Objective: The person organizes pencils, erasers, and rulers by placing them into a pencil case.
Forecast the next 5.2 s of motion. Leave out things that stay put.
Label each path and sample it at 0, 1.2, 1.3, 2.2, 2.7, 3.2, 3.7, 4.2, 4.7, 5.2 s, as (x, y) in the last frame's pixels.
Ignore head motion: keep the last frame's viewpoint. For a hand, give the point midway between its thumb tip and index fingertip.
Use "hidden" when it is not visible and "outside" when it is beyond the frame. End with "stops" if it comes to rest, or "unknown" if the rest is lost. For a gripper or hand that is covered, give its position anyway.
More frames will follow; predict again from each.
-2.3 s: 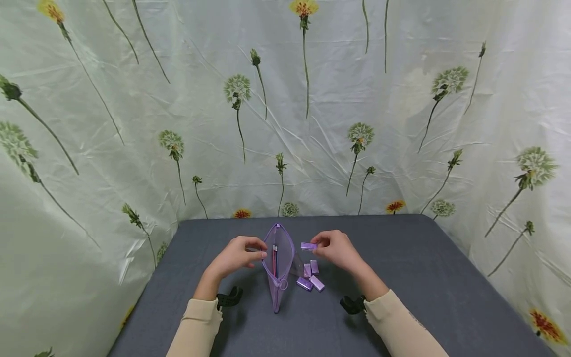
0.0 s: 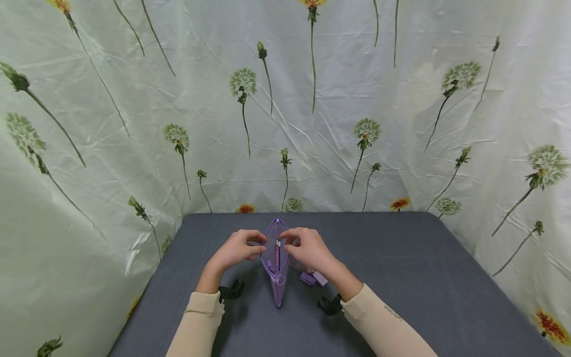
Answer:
purple eraser: (320, 279) (320, 279) (320, 279) (320, 278) (320, 278) (321, 278) (322, 276) (322, 270) (314, 264) (302, 248)
right hand: (279, 244) (313, 270) (314, 272) (317, 285) (321, 286) (323, 284) (323, 281) (323, 273) (314, 266) (300, 250)

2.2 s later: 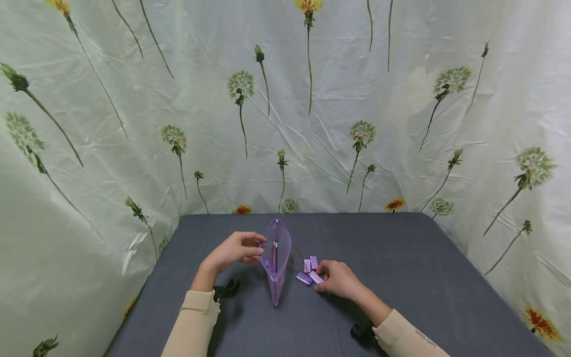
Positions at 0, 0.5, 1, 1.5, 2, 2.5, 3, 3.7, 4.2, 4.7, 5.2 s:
purple eraser: (316, 278) (316, 277) (318, 277) (318, 275) (318, 269) (310, 263) (298, 247) (284, 243) (281, 245) (278, 247) (277, 255)
right hand: (314, 285) (317, 285) (319, 284) (319, 281) (319, 272) (310, 265) (297, 250) (278, 246) (276, 249) stops

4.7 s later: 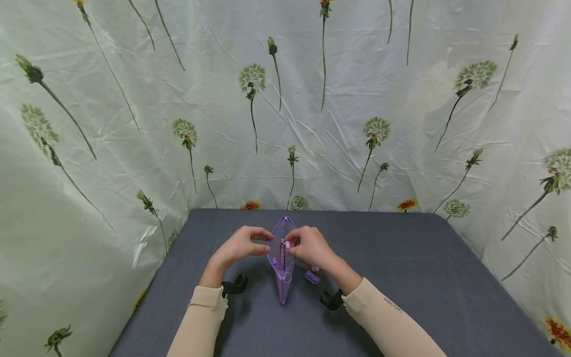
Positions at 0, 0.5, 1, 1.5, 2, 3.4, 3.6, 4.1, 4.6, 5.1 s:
purple eraser: (312, 278) (312, 278) (312, 278) (312, 278) (312, 278) (312, 278) (313, 278) (316, 277) (318, 273) (314, 266)
right hand: (284, 248) (283, 246) (295, 237) (308, 250) (311, 266) (314, 285) (316, 284) (320, 279) (317, 274) (314, 268)

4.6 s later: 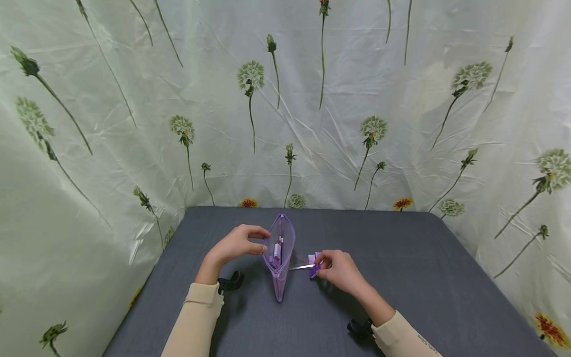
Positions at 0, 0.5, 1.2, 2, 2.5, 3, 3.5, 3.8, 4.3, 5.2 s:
purple eraser: (315, 271) (311, 263) (304, 256) (286, 256) (282, 256) (280, 259) (275, 263) (275, 263) hidden hidden
right hand: (314, 272) (311, 265) (304, 257) (281, 251) (277, 253) (275, 255) (275, 246) (285, 239) (300, 237) (305, 253)

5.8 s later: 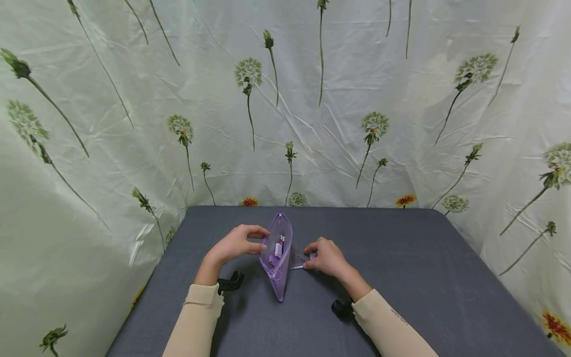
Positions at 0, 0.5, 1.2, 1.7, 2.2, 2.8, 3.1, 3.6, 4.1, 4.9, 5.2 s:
clear triangular ruler: (299, 261) (300, 261) (302, 258) (304, 249) (301, 240) (287, 239) (282, 241) (286, 246) (285, 249) hidden hidden
right hand: (301, 261) (304, 264) (308, 257) (312, 246) (310, 231) (296, 234) (289, 237) (295, 239) (292, 238) (305, 231) (311, 235)

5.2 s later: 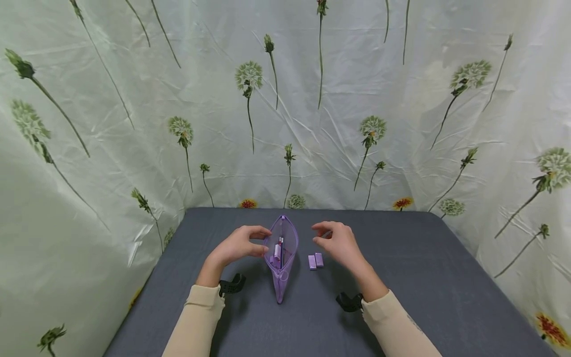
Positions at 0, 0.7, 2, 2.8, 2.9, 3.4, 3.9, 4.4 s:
purple eraser: (319, 260) (319, 260) (319, 259) (320, 257) (320, 255) (318, 247) (317, 241) (311, 237)
right hand: (310, 236) (316, 247) (315, 263) (317, 260) (317, 259) (314, 251) (313, 245) (306, 242)

